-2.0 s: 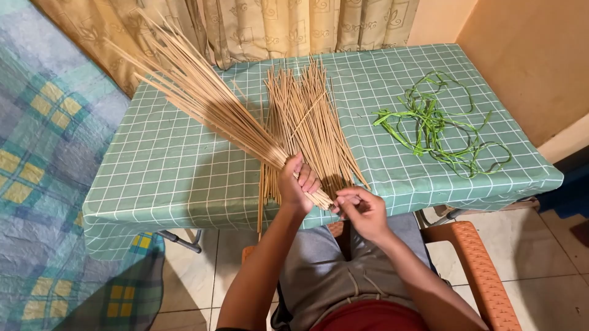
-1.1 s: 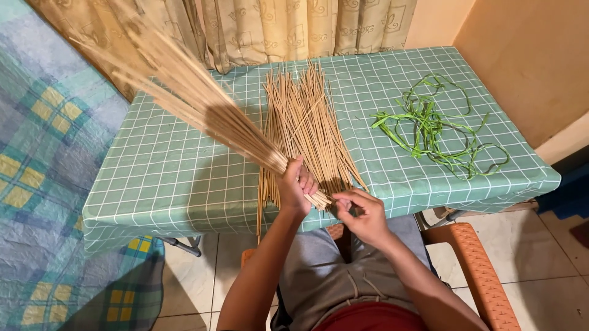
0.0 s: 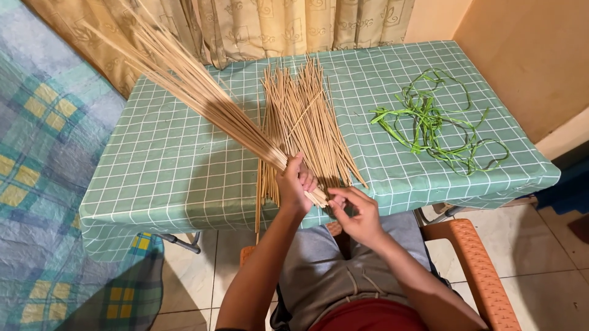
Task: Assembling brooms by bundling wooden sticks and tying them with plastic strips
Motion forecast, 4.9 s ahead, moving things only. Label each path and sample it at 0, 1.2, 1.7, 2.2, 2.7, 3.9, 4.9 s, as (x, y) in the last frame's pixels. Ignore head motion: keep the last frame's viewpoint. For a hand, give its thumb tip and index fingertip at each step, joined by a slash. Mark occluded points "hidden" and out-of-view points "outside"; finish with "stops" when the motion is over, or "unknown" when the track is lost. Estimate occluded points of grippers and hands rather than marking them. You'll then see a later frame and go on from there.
large bundle of wooden sticks: (224, 113) (223, 114) (225, 116) (236, 109) (231, 111) (233, 108) (238, 111)
left hand: (301, 156)/(296, 172) (301, 156)/(296, 173) (302, 155)/(297, 173) (307, 154)/(302, 171) (305, 155)/(301, 167) (305, 154)/(302, 175) (312, 159)/(309, 176)

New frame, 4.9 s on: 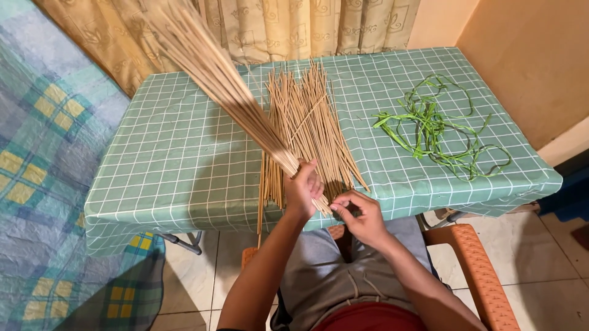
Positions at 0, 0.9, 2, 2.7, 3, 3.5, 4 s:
large bundle of wooden sticks: (244, 112) (254, 111) (238, 114) (247, 126) (234, 151) (195, 134) (207, 121)
green plastic strip: (394, 134) (394, 134) (390, 133) (363, 107) (338, 138) (328, 148) (333, 150)
left hand: (316, 161)/(312, 178) (311, 159)/(305, 178) (304, 156)/(301, 179) (316, 144)/(321, 152) (310, 117)/(318, 138) (308, 125)/(317, 142) (318, 127)/(324, 148)
right hand: (331, 205)/(332, 204) (331, 210)/(331, 210) (399, 133)/(404, 128) (365, 115)/(359, 112) (327, 154)/(326, 161) (340, 140)/(346, 143) (348, 156)/(338, 154)

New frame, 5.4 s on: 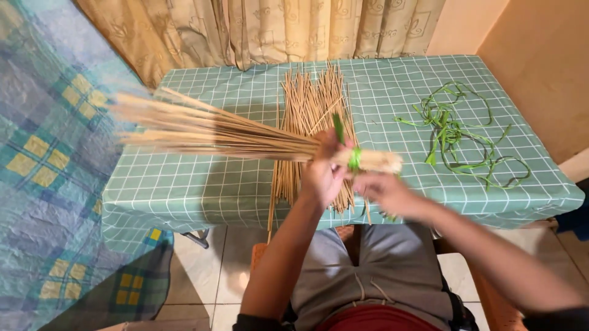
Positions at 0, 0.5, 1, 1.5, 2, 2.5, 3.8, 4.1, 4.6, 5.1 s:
large bundle of wooden sticks: (253, 139) (251, 137) (242, 146) (247, 144) (221, 147) (228, 147) (238, 155) (240, 157) (245, 156) (230, 151)
green plastic strip: (354, 159) (350, 168) (350, 168) (353, 168) (344, 172) (344, 173) (347, 177) (347, 177) (343, 176) (347, 182)
left hand: (327, 130)/(347, 144) (328, 141)/(338, 159) (327, 139)/(337, 155) (335, 143)/(341, 158) (333, 152)/(336, 164) (328, 148)/(334, 165) (338, 165)/(341, 159) (340, 166)/(338, 161) (339, 166)/(334, 161) (345, 175)/(341, 169)
right hand: (361, 195)/(355, 192) (358, 173)/(353, 174) (359, 184)/(349, 180) (366, 187)/(364, 190) (364, 177)/(361, 177) (350, 217)/(344, 218) (357, 163)/(377, 151) (355, 162)/(367, 161) (353, 167)/(352, 163) (345, 175)/(349, 163)

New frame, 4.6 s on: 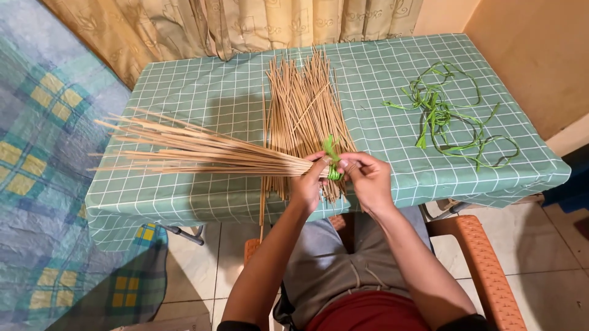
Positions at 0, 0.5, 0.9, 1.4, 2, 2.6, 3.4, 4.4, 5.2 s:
large bundle of wooden sticks: (230, 154) (216, 150) (231, 143) (230, 141) (240, 133) (217, 150) (217, 136) (237, 127) (292, 95)
green plastic strip: (333, 169) (339, 175) (338, 176) (337, 176) (343, 183) (343, 173) (346, 174) (333, 179) (360, 176)
left hand: (328, 159)/(324, 154) (335, 167)/(331, 162) (328, 165)/(326, 164) (328, 166)/(326, 166) (336, 166)/(333, 169) (345, 171)/(338, 171) (343, 171)/(336, 171) (319, 159)/(312, 156) (332, 163)/(343, 165)
right hand: (342, 159)/(341, 155) (335, 168)/(338, 155) (342, 179)/(330, 167) (342, 178)/(328, 170) (338, 181)/(338, 178) (350, 174)/(345, 162) (346, 181)/(352, 182) (359, 181)/(364, 185) (347, 187)/(356, 152)

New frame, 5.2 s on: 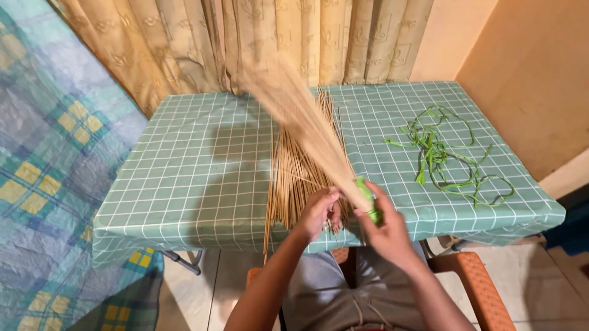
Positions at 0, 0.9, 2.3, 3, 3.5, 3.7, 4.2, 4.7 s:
large bundle of wooden sticks: (308, 129) (393, 141) (394, 149) stops
green plastic strip: (370, 202) (409, 177) (408, 194) stops
small bunch of wooden sticks: hidden hidden (367, 161) (288, 170) (285, 172) (284, 167) (286, 168) (306, 169)
left hand: (338, 191)/(349, 194) (318, 185)/(329, 187) (302, 177)/(302, 173) (314, 176)/(331, 193) (292, 171)/(306, 185) (299, 173)/(312, 186) (297, 173)/(309, 187) (310, 176)/(317, 190)
right hand: (353, 215)/(362, 182) (399, 193)/(409, 176) (402, 181)/(396, 177) (348, 206)/(351, 195) (352, 216)/(347, 198) (348, 218)/(346, 210) (343, 192)/(343, 182) (346, 200)/(351, 175)

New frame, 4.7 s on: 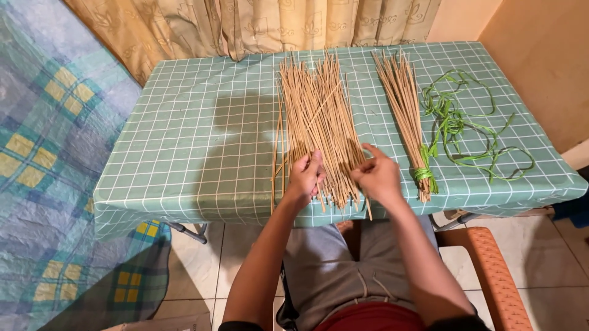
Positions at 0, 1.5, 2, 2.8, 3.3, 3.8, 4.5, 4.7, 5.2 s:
small bunch of wooden sticks: (310, 143) (309, 134) (303, 133) (268, 114) (262, 139) (266, 109) (268, 108) stops
single thin wooden stick: hidden hidden hidden hidden hidden hidden (360, 130) (368, 121) (350, 138)
left hand: (315, 150)/(321, 165) (305, 148)/(323, 163) (302, 150)/(327, 156) (287, 149)/(298, 148) (278, 159)/(302, 164) (290, 154)/(307, 160) stops
right hand: (352, 176)/(358, 149) (350, 186)/(348, 166) (378, 168)/(374, 164) (329, 197)/(323, 190) (368, 185)/(344, 175) (352, 175)/(363, 159) (366, 177)/(375, 150) (382, 173)/(390, 146) (378, 163)/(380, 147)

